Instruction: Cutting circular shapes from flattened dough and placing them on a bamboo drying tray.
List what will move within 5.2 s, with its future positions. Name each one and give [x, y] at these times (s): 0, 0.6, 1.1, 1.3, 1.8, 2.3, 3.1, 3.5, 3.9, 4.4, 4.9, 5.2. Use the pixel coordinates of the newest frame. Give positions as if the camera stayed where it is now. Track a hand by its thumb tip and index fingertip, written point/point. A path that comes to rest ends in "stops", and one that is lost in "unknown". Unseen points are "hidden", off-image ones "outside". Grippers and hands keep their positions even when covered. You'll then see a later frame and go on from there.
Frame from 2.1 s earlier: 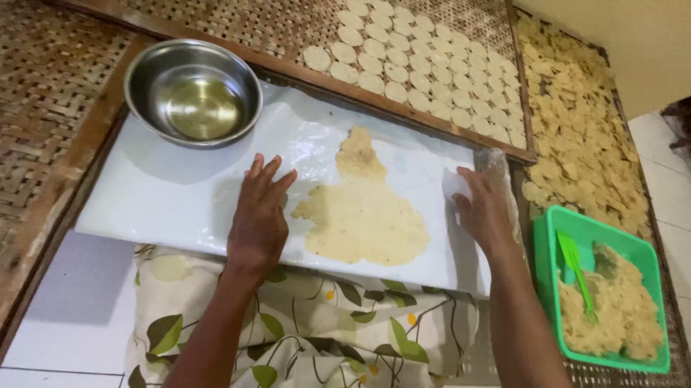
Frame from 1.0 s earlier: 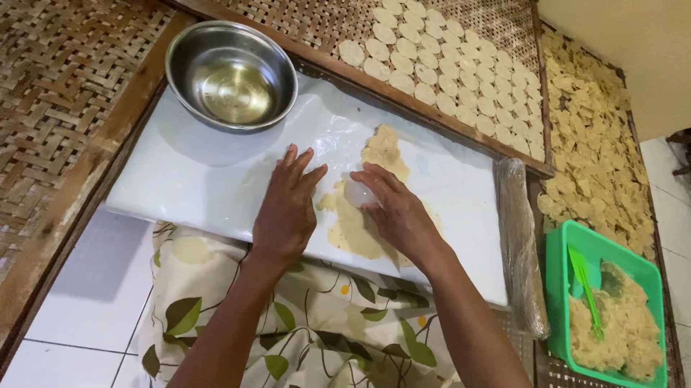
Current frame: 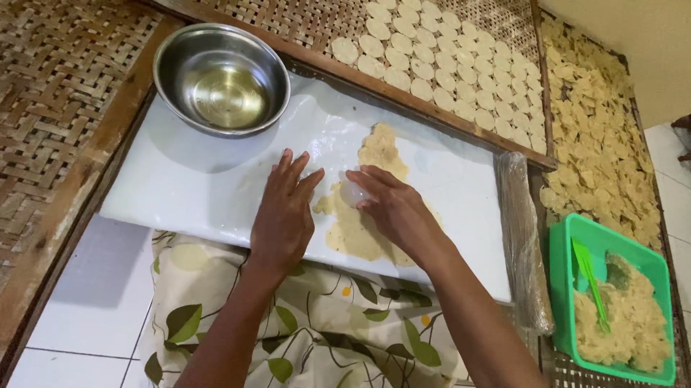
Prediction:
small translucent plastic cutter cup: [354, 192] [354, 193] [354, 195] [356, 192] [356, 192] [362, 189] [357, 194] [354, 192] [356, 191] [444, 177] [388, 190] [386, 189]
left hand: [306, 197]/[322, 173] [307, 197]/[322, 174] [321, 210]/[336, 183] [325, 208]/[335, 183] [333, 207]/[338, 182] [334, 203]/[336, 182] [334, 204]/[334, 182] [332, 202]/[341, 171] [332, 203]/[334, 183] [331, 205]/[333, 183] [325, 204]/[329, 181] [325, 202]/[330, 180]
right hand: [364, 205]/[350, 176] [363, 206]/[353, 178] [361, 210]/[350, 180] [361, 207]/[353, 175] [362, 211]/[355, 174] [365, 206]/[368, 175] [364, 211]/[357, 176] [360, 208]/[352, 173] [361, 206]/[355, 172] [452, 188]/[464, 152] [394, 203]/[390, 168] [393, 203]/[385, 169]

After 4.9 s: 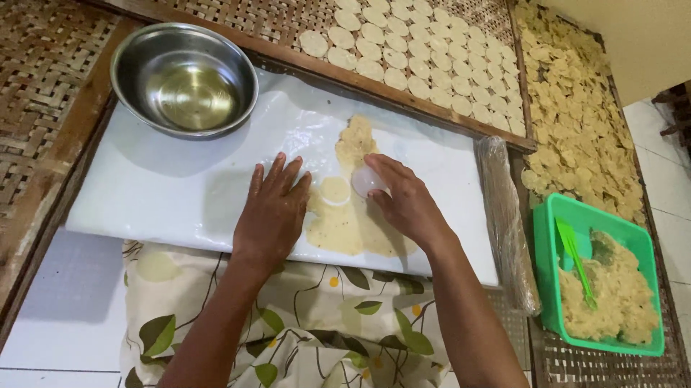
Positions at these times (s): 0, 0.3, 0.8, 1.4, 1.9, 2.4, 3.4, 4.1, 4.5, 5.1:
small translucent plastic cutter cup: [367, 181] [364, 181] [366, 184] [366, 185] [452, 179] [401, 193] [400, 195] [446, 174] [454, 207] [422, 216]
left hand: [305, 200]/[308, 177] [305, 198]/[308, 176] [304, 198]/[308, 184] [305, 198]/[306, 188] [310, 200]/[306, 188] [308, 200]/[303, 192] [305, 196]/[305, 192] [307, 201]/[304, 198] stops
right hand: [373, 194]/[367, 159] [373, 195]/[363, 161] [373, 197]/[364, 165] [373, 196]/[364, 163] [456, 192]/[464, 160] [411, 206]/[400, 175] [407, 208]/[394, 180] [451, 190]/[454, 156] [459, 224]/[461, 187] [432, 231]/[421, 199]

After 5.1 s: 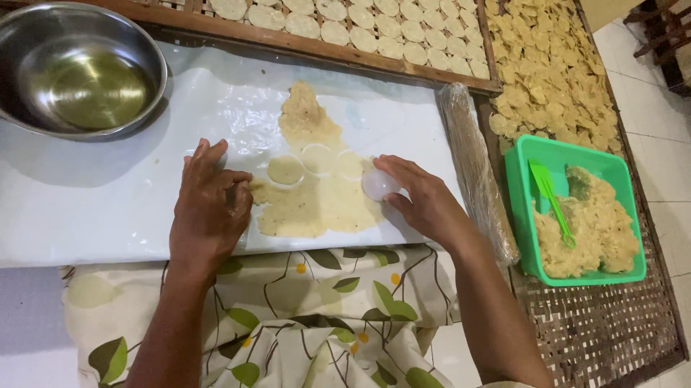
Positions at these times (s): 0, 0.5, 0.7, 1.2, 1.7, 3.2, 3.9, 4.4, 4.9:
small translucent plastic cutter cup: [379, 183] [376, 187] [377, 184] [380, 183] [440, 169] [379, 156] [371, 178] [365, 178] [341, 192]
right hand: [391, 199]/[376, 165] [389, 202]/[371, 174] [387, 200]/[372, 170] [391, 197]/[376, 168] [447, 191]/[452, 150] [386, 170]/[382, 128] [383, 182]/[376, 154] [376, 184]/[371, 156] [344, 200]/[342, 164]

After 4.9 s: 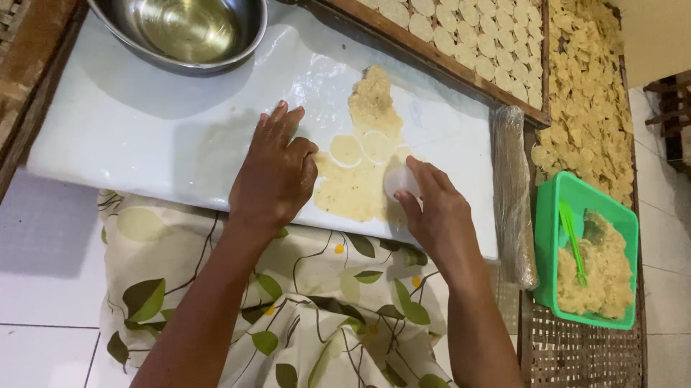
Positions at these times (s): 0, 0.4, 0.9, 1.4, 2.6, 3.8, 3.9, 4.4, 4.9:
small translucent plastic cutter cup: [401, 183] [399, 183] [400, 183] [403, 181] [400, 173] [451, 176] [431, 182] [401, 183] [402, 181]
right hand: [402, 192]/[408, 157] [395, 194]/[406, 160] [395, 196]/[406, 162] [399, 196]/[411, 161] [417, 190]/[419, 163] [451, 193]/[449, 156] [432, 197]/[428, 160] [407, 202]/[393, 167] [408, 194]/[397, 165]

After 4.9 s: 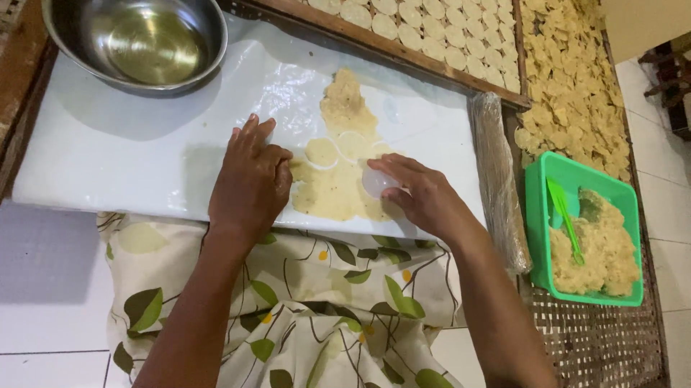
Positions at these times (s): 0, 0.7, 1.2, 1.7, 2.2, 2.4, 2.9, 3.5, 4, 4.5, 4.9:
small translucent plastic cutter cup: [378, 180] [378, 162] [368, 164] [368, 165] [354, 169] [342, 172] [338, 171] [344, 170] [345, 173] [380, 147] [371, 170]
right hand: [385, 192]/[371, 165] [383, 176]/[379, 136] [379, 160]/[370, 139] [376, 160]/[371, 147] [356, 174]/[362, 149] [339, 177]/[346, 150] [333, 181]/[342, 147] [340, 182]/[348, 146] [338, 187]/[350, 151] [383, 153]/[391, 128] [376, 185]/[372, 141]

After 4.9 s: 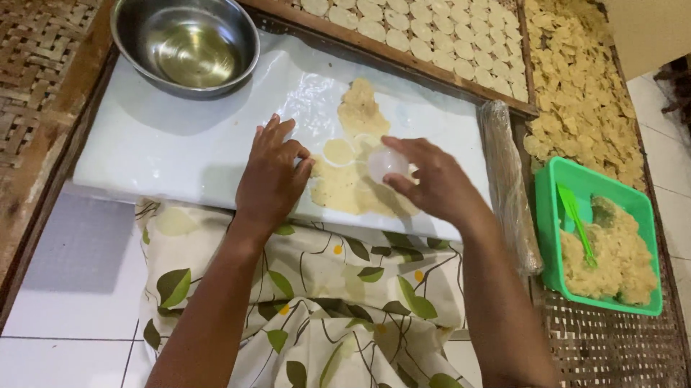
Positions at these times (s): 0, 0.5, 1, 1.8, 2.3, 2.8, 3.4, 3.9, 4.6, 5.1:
small translucent plastic cutter cup: [387, 164] [363, 175] [361, 171] [381, 159] [368, 170] [335, 191] [331, 192] [330, 190] [486, 183] [467, 192]
right hand: [391, 177]/[387, 137] [368, 188]/[357, 150] [368, 183]/[360, 151] [390, 172]/[386, 136] [373, 181]/[366, 144] [340, 203]/[330, 165] [329, 205]/[320, 169] [330, 206]/[324, 167] [486, 197]/[499, 164] [468, 202]/[473, 172]

